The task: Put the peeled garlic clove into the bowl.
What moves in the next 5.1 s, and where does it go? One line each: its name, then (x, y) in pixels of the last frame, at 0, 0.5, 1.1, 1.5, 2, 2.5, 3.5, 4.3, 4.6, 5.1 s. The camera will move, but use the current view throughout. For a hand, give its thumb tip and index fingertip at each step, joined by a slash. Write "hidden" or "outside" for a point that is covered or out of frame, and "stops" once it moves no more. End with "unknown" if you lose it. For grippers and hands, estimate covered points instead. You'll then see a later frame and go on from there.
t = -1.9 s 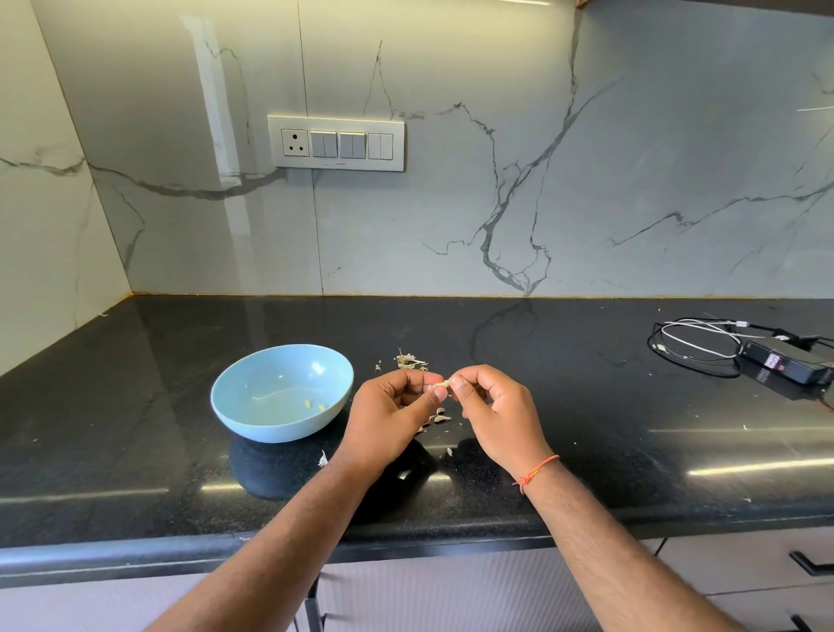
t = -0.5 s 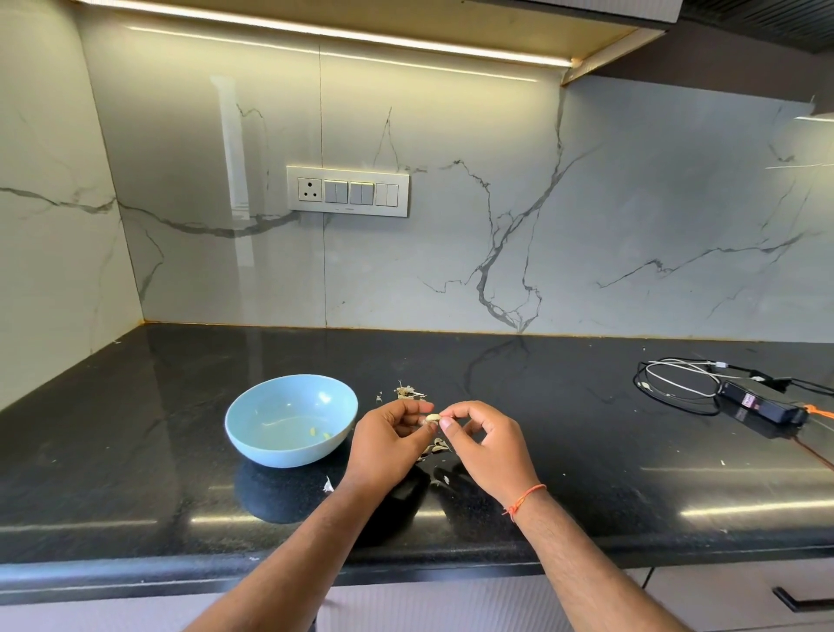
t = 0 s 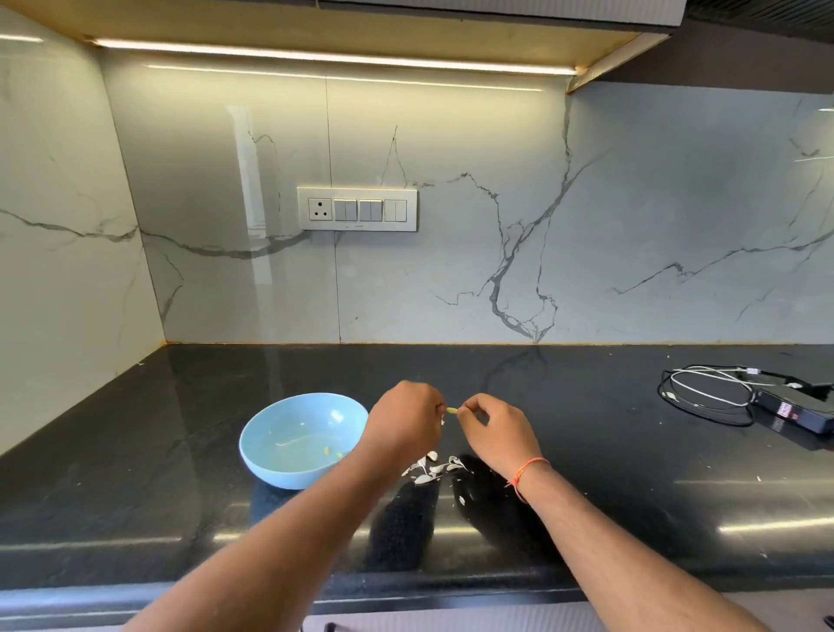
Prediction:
garlic clove: (451, 410) (425, 410) (431, 430) (436, 444) (442, 465) (448, 462) hidden (449, 449) stops
left hand: (427, 408)/(427, 423) (418, 412)/(409, 421) (407, 421)/(428, 398) (419, 449)/(426, 424) (435, 464)/(438, 455) (444, 459)/(441, 464) (433, 453)/(437, 455) (446, 452)/(445, 450) stops
right hand: (462, 408)/(461, 418) (434, 414)/(428, 413) (461, 418)/(450, 412) (458, 456)/(455, 453) (449, 462)/(452, 466) (455, 461)/(458, 468) (464, 456)/(465, 464) (453, 448)/(446, 456) stops

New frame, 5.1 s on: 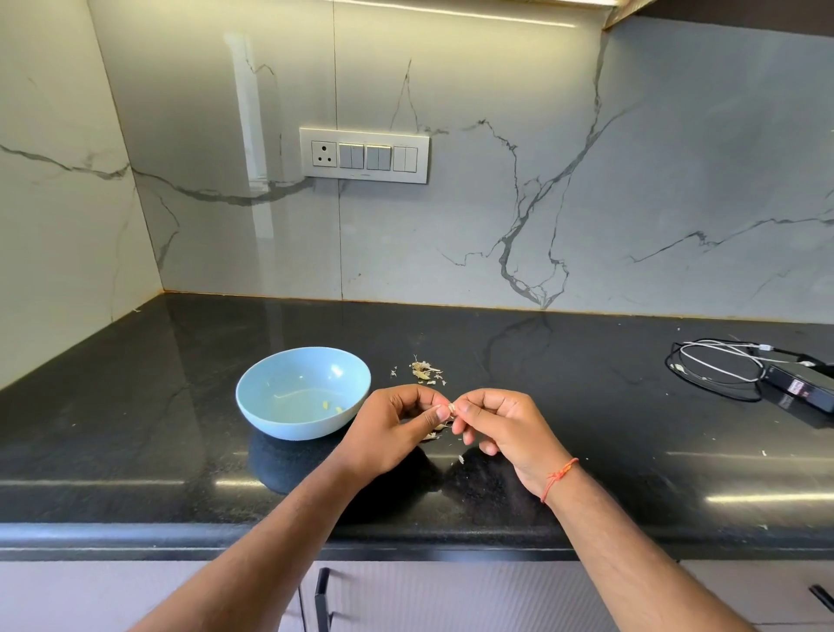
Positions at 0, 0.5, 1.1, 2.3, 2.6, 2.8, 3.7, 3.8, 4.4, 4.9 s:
left hand: (444, 410)/(449, 412) (436, 406)/(441, 405) (404, 398)/(427, 382) (442, 410)/(442, 417) (433, 407)/(438, 403) (434, 407)/(439, 403) (442, 408)/(445, 410) (441, 409)/(445, 412) (441, 407)/(445, 415) (435, 401)/(442, 413)
right hand: (459, 407)/(453, 415) (452, 410)/(445, 411) (456, 416)/(446, 417) (455, 410)/(452, 416) (461, 407)/(461, 419) (472, 405)/(468, 417) (446, 419)/(447, 412) (449, 416)/(448, 413) (458, 408)/(450, 421) (453, 409)/(446, 409)

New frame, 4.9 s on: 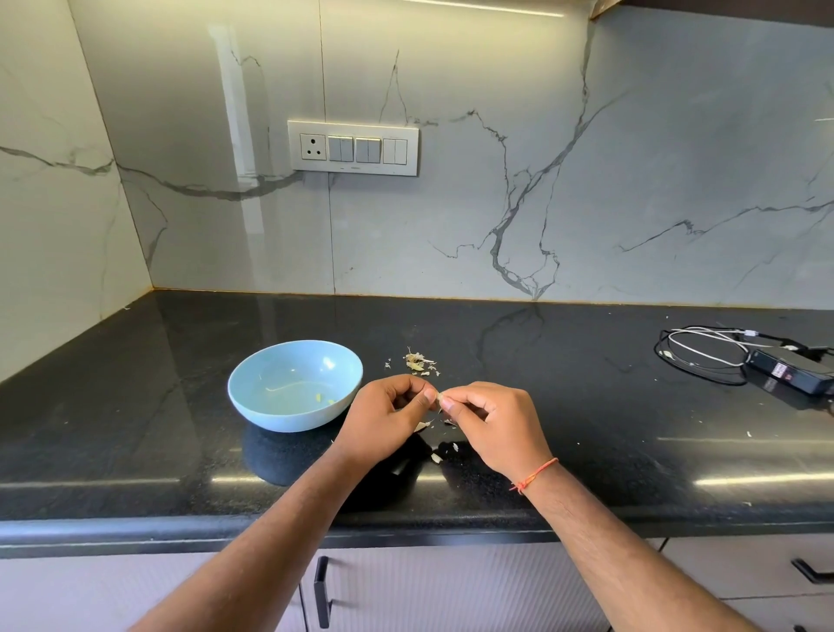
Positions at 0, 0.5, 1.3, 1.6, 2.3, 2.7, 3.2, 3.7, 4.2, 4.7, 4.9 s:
garlic clove: (439, 396) (431, 394) (446, 384) (446, 382) (442, 393) (438, 397) (441, 398) (437, 399) (421, 386) (435, 393) (435, 398)
left hand: (429, 391)/(436, 402) (423, 385)/(430, 400) (422, 337)/(409, 340) (393, 348)/(419, 343) (444, 402)/(451, 389) (430, 399)/(439, 398) (431, 398)/(439, 409) (429, 396)/(433, 412) (419, 385)/(427, 402) (430, 400)/(434, 395) (432, 403)/(435, 397)
right hand: (447, 398)/(440, 398) (442, 402)/(435, 397) (451, 391)/(452, 390) (453, 387)/(453, 386) (448, 398)/(447, 398) (446, 400)/(442, 403) (451, 401)/(449, 409) (446, 399)/(446, 405) (449, 400)/(446, 406) (444, 401)/(440, 393) (443, 402)/(443, 401)

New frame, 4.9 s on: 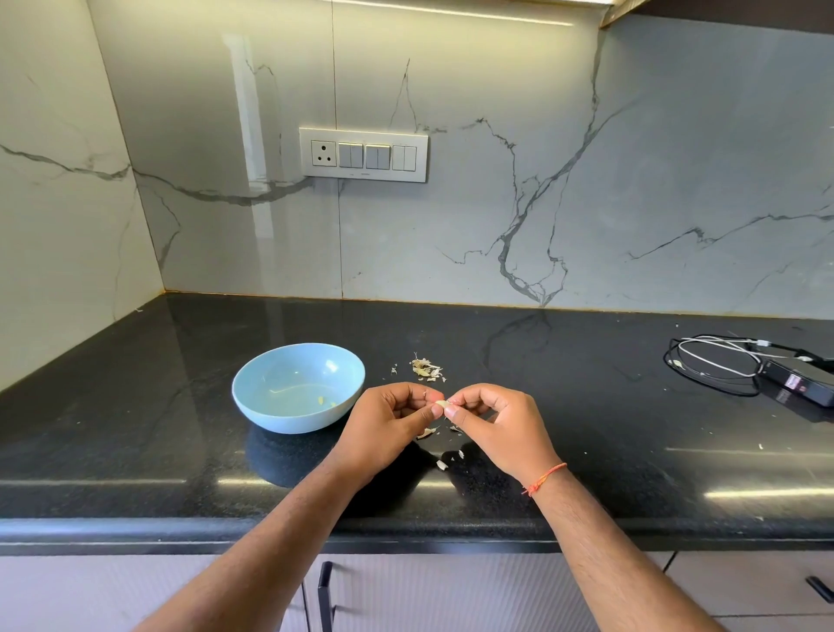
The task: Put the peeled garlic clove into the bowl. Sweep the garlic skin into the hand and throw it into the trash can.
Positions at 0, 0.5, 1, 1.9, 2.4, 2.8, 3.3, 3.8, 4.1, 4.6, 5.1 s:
garlic clove: (442, 404) (446, 404) (442, 403) (447, 398) (440, 396) (440, 401) (435, 395) (382, 377) (333, 373) (325, 390) (325, 390)
left hand: (439, 410)/(442, 404) (437, 406)/(446, 404) (446, 411)/(448, 402) (439, 399)/(442, 403) (428, 395)/(438, 395) (434, 403)/(435, 397) (434, 400)/(439, 395) (349, 386)/(349, 378) (280, 375)/(282, 376) (276, 372)/(279, 391) (397, 462)/(404, 416)
right hand: (450, 408)/(450, 407) (453, 408)/(447, 411) (454, 405)/(446, 409) (452, 397)/(444, 409) (446, 372)/(441, 382) (446, 365)/(435, 363) (437, 400)/(436, 392) (378, 392)/(376, 387) (320, 385)/(324, 385) (352, 374)/(344, 371) (420, 460)/(433, 395)

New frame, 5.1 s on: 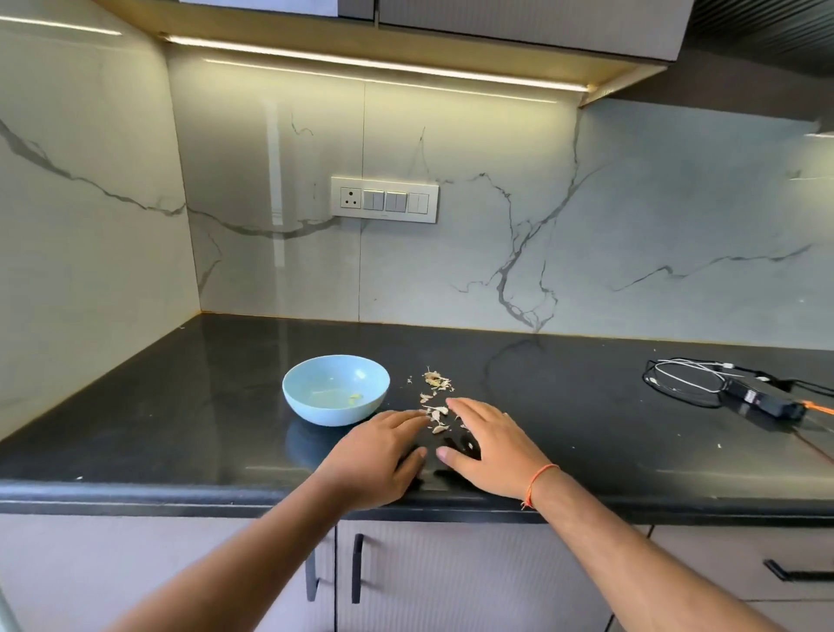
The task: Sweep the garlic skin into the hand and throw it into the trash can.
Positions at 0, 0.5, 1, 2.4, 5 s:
pile of garlic skins: (437, 382) (425, 373) (430, 391) (424, 412) hidden
left hand: (421, 446)/(424, 412) (444, 397)/(430, 366) (430, 369)/(421, 351) (428, 375)/(401, 368) unknown
right hand: (439, 446)/(448, 396) (435, 408)/(429, 361) (427, 401)/(407, 380) (429, 400)/(429, 406) unknown

